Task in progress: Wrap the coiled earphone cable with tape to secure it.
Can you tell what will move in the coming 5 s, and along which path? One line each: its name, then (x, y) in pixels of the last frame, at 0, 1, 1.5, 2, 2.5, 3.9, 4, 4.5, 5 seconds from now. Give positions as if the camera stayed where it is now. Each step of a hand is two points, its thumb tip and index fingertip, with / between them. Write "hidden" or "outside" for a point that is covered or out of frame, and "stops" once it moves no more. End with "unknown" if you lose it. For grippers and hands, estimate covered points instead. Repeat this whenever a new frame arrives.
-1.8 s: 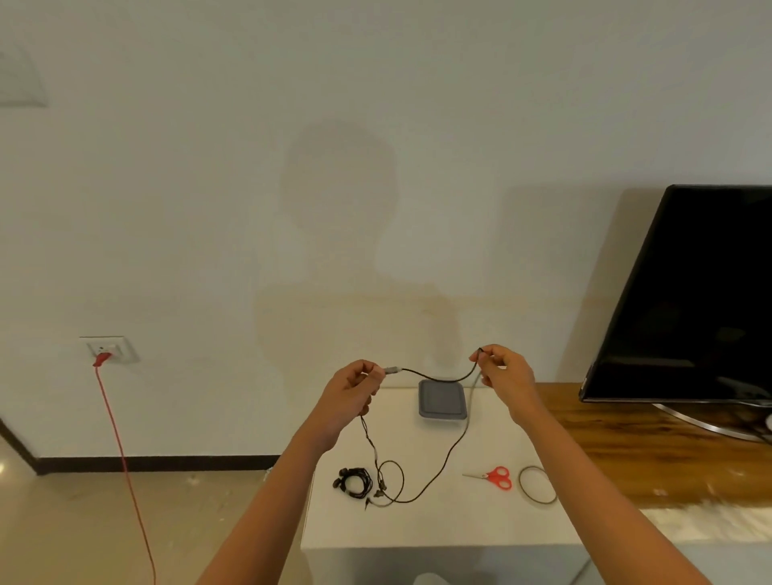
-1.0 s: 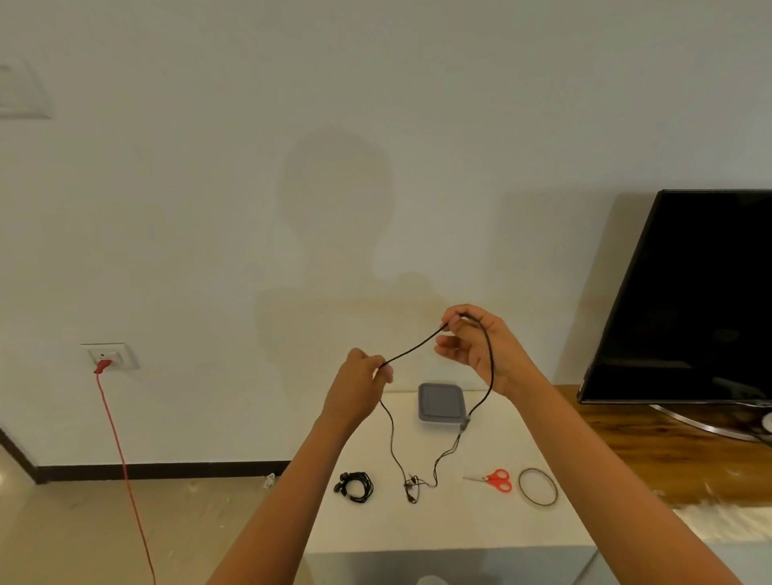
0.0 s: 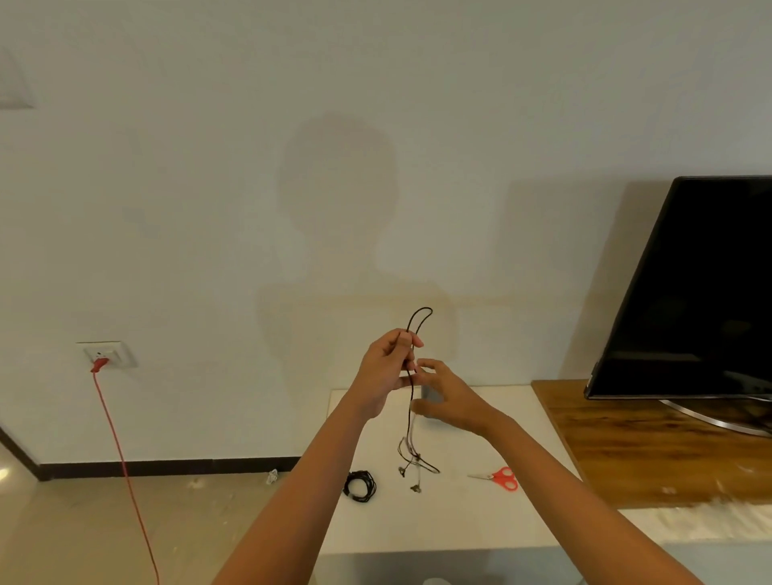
black wired earphones with inline remote: (411, 384) (436, 414) (417, 404) (435, 427) (367, 348) (331, 325) (317, 320) (297, 328) (308, 349)
left hand: (409, 333)/(423, 347) (387, 353)/(394, 373) (335, 310)/(348, 326) (398, 355)/(407, 373) (270, 291)/(276, 297) (243, 258)/(252, 289) (223, 254)/(237, 284) (193, 256)/(208, 286) (217, 284)/(232, 307)
right hand: (409, 404)/(406, 381) (434, 372)/(446, 384) (424, 400)/(420, 419) (402, 354)/(414, 371) (437, 388)/(437, 404) (455, 411)/(451, 412) (457, 417)/(453, 418) (460, 422)/(457, 438) (473, 426)/(474, 455)

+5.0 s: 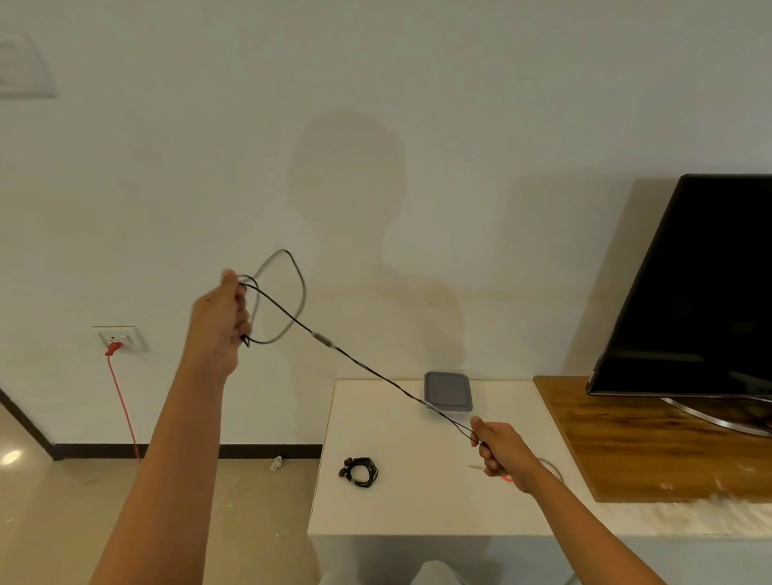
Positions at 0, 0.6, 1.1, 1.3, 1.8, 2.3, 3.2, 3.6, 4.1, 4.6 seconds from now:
black wired earphones with inline remote: (316, 334) (349, 389) (351, 373) (345, 339) (364, 307) (368, 308) (321, 316) (321, 321) (321, 333) (326, 351)
left hand: (231, 269)/(245, 292) (292, 346)/(307, 355) (295, 320)/(310, 328) (312, 287)/(328, 300) (358, 248)/(373, 269) (313, 237)/(333, 253) (251, 265)/(270, 274) (246, 271)/(267, 281) (249, 279)/(268, 289) (256, 298)/(273, 308)
right hand: (473, 414)/(474, 442) (491, 481)/(488, 480) (477, 470)/(473, 460) (464, 479)/(454, 449) (371, 416)/(374, 380) (413, 445)/(409, 446) (452, 428)/(443, 433) (450, 424)/(451, 437) (446, 444)/(449, 441) (449, 449)/(449, 461)

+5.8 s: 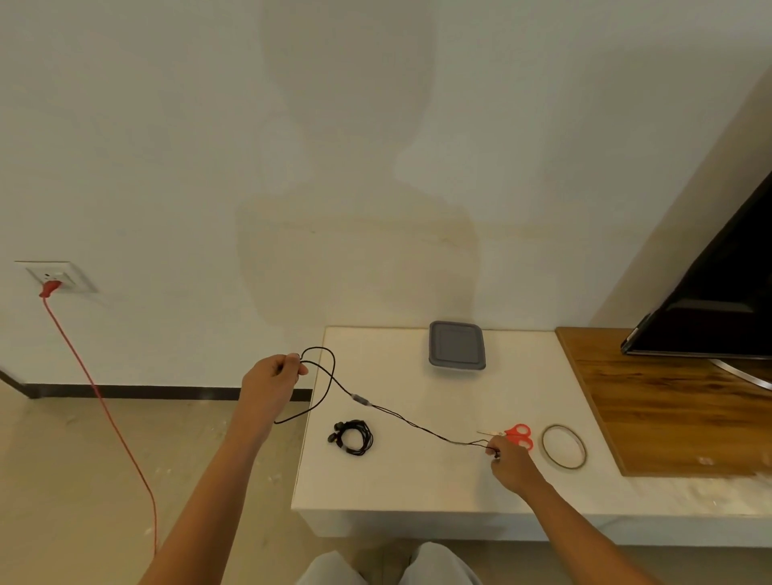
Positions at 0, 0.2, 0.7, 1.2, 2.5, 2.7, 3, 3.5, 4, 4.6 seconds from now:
black wired earphones with inline remote: (357, 398) (349, 404) (412, 415) (451, 401) (425, 431) (419, 426) (395, 411) (394, 470) (407, 383) (474, 489)
left hand: (291, 352)/(307, 371) (305, 360)/(321, 381) (403, 384)/(419, 413) (310, 344)/(335, 358) (403, 389)/(435, 412) (421, 396)/(470, 437) (362, 315)/(423, 322) (402, 357)/(442, 374) (384, 330)/(453, 304) (473, 417)/(582, 496)
right hand: (501, 465)/(486, 460) (493, 462)/(479, 442) (403, 420)/(411, 367) (495, 393)/(502, 379) (451, 416)/(457, 435) (441, 318)/(443, 330) (408, 447)/(400, 498) (508, 514)/(510, 554) (430, 419)/(428, 475) (487, 323)/(519, 348)

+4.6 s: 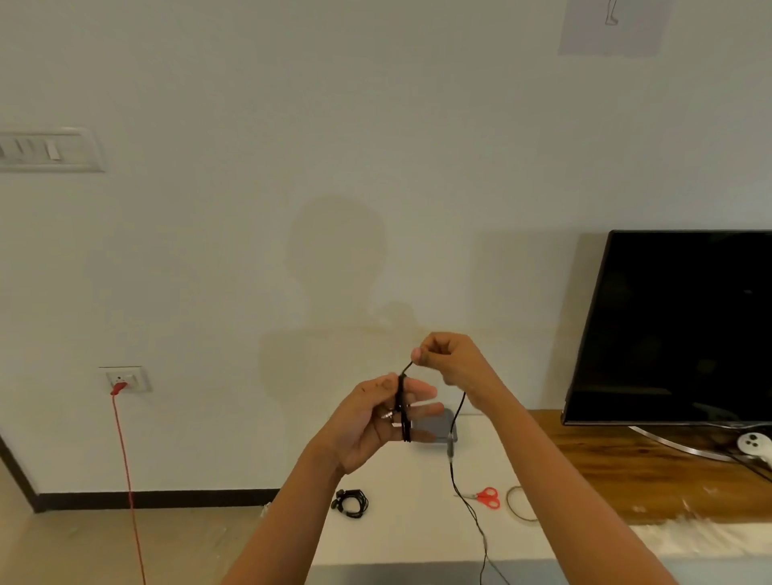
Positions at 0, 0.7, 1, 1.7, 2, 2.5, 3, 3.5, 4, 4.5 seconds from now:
black wired earphones with inline remote: (404, 410) (396, 425) (392, 420) (384, 452) (378, 425) (367, 420) (389, 453) (395, 448) (407, 453) (398, 446)
left hand: (399, 376)/(432, 393) (397, 397)/(420, 411) (387, 389)/(419, 402) (392, 423)/(409, 443) (372, 393)/(391, 413) (368, 391)/(389, 403) (392, 414)/(413, 438) (384, 410)/(387, 429) (391, 421)/(393, 438) (386, 437)/(387, 440)
right hand: (407, 350)/(421, 360) (409, 355)/(424, 386) (404, 401)/(403, 420) (399, 395)/(402, 406) (399, 418)/(393, 432) (389, 461)/(380, 471) (392, 403)/(391, 407) (397, 414)/(381, 411) (408, 419)/(397, 419) (478, 518)/(476, 514)

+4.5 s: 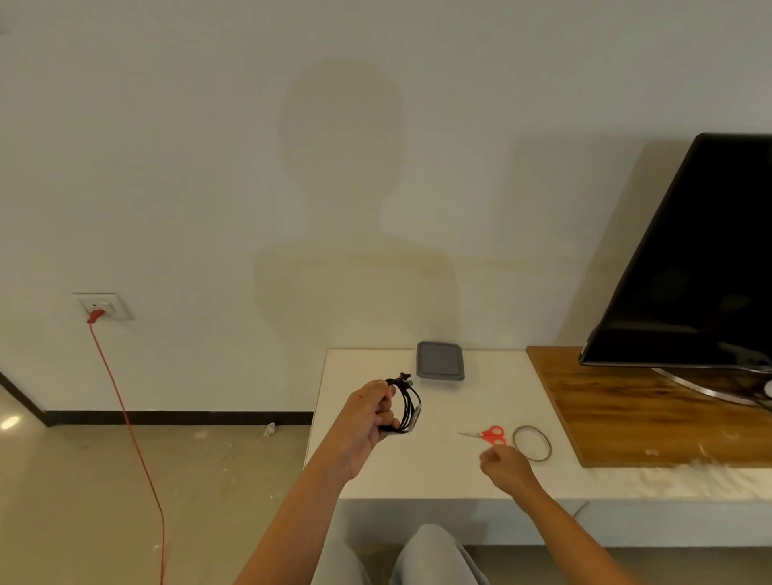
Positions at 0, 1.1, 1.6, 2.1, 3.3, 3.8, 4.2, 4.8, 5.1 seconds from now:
black wired earphones with inline remote: (404, 405) (424, 391) (403, 384) (401, 400) (369, 395) (381, 416) (381, 427) (390, 435) (374, 445)
thin roll of tape: (532, 443) (454, 401) (447, 396) (443, 431) (405, 417) (414, 439) (408, 442) (419, 450) (409, 456)
left hand: (390, 392)/(391, 399) (408, 378)/(416, 386) (427, 361)/(420, 385) (426, 375)/(391, 398) (376, 351)/(384, 353) (391, 367)/(398, 382) (383, 365)/(417, 391) (389, 377)/(406, 390) (381, 383)/(407, 404)
right hand: (487, 466)/(485, 461) (466, 400)/(456, 396) (447, 400)/(431, 385) (439, 419)/(425, 418) (425, 433)/(401, 427) (427, 441)/(410, 445) (429, 439)/(414, 455) (435, 448)/(420, 459) (430, 459)/(414, 470)

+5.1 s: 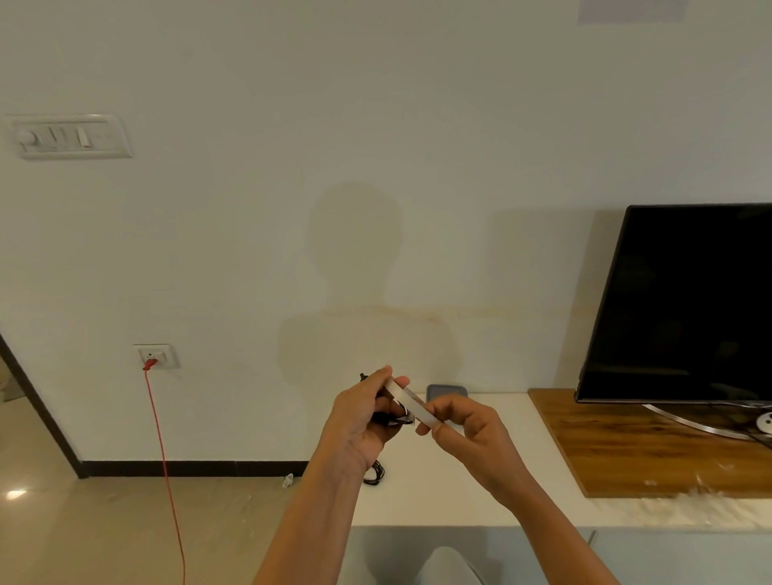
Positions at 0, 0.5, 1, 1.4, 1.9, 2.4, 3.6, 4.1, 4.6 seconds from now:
black wired earphones with inline remote: (390, 413) (400, 412) (408, 417) (395, 411) (401, 415) (389, 401) (390, 405) stops
left hand: (394, 372)/(411, 384) (408, 370)/(419, 392) (411, 374)/(430, 391) (396, 369)/(414, 382) (405, 370)/(420, 388) (396, 359)/(407, 377) (386, 363)/(408, 375) (400, 363)/(422, 383) (395, 366)/(416, 381)
right hand: (427, 422)/(416, 421) (431, 407)/(420, 410) (427, 404)/(419, 413) (428, 418)/(414, 415) (425, 406)/(413, 410) (420, 406)/(407, 402) (422, 402)/(412, 415) (417, 394)/(415, 410) (429, 409)/(418, 421)

